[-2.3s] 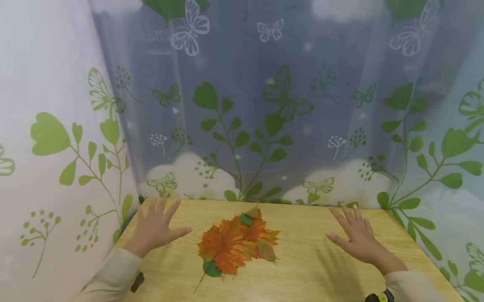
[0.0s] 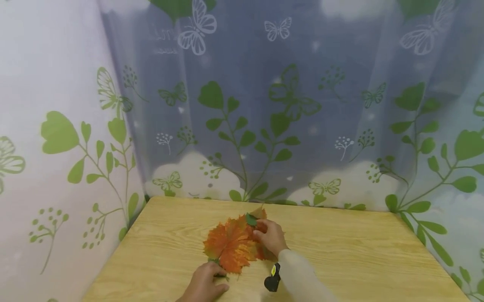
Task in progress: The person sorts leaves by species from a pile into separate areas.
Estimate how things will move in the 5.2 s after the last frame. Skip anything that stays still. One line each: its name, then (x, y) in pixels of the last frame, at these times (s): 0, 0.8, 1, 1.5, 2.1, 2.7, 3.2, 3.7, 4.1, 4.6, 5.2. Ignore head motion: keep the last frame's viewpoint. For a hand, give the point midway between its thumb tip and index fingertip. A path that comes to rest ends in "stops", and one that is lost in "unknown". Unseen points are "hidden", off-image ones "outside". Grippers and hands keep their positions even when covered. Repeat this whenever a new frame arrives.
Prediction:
narrow green leaf: (251, 220) (252, 219) (251, 219) (251, 219) (251, 220) (256, 219) (267, 216) (294, 216) (315, 223) (346, 244) (350, 258)
right hand: (254, 222) (255, 222) (254, 222) (254, 222) (255, 219) (264, 215) (278, 214) (304, 217) (327, 225) (356, 246) (359, 261)

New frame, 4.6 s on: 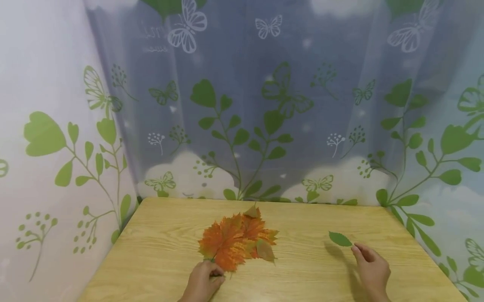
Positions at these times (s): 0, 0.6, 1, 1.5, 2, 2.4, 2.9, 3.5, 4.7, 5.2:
narrow green leaf: (340, 239) (343, 252) stops
round green leaf: hidden hidden hidden hidden hidden hidden (221, 253) (247, 245) (318, 248) (336, 249)
left hand: (227, 271) (226, 271) (226, 271) (225, 271) (225, 268) (220, 256) (219, 245) (240, 241) (303, 247) (323, 251)
right hand: (349, 240) (352, 254) stops

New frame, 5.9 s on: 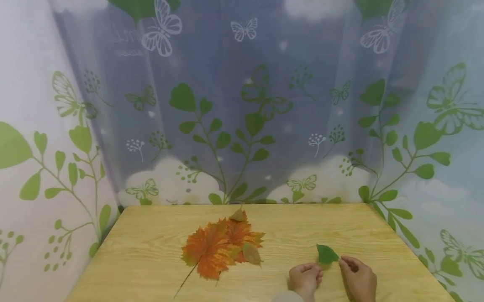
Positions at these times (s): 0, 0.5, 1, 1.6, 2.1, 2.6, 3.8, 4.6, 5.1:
left hand: (316, 260) (317, 258) (316, 261) (319, 264) (319, 264) (321, 263) (231, 211) (235, 216) (236, 217)

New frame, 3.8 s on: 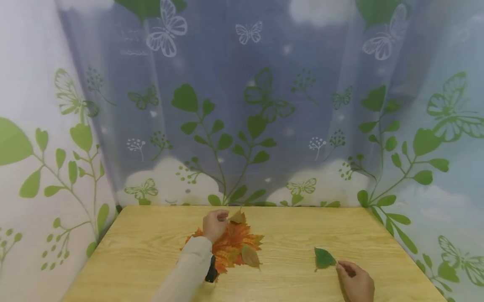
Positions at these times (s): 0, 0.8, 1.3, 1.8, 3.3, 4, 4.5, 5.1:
left hand: (230, 213) (235, 218) (235, 219) (236, 218) (234, 218) (234, 218) (237, 221) (236, 222)
right hand: (334, 257) (334, 257) (334, 258) (334, 257) (335, 257) (335, 258) (335, 254) (278, 253)

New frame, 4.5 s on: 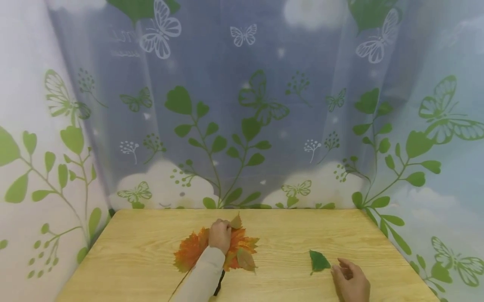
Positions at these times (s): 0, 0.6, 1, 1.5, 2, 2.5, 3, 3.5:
pointed brown leaf: (235, 222) (235, 223) (235, 223) (235, 223) (236, 222) (237, 219) (236, 227) (241, 259)
left hand: (232, 224) (231, 225) (231, 226) (233, 226) (234, 223) (234, 219) (235, 229) (238, 263)
right hand: (331, 257) (274, 256) (250, 258) stops

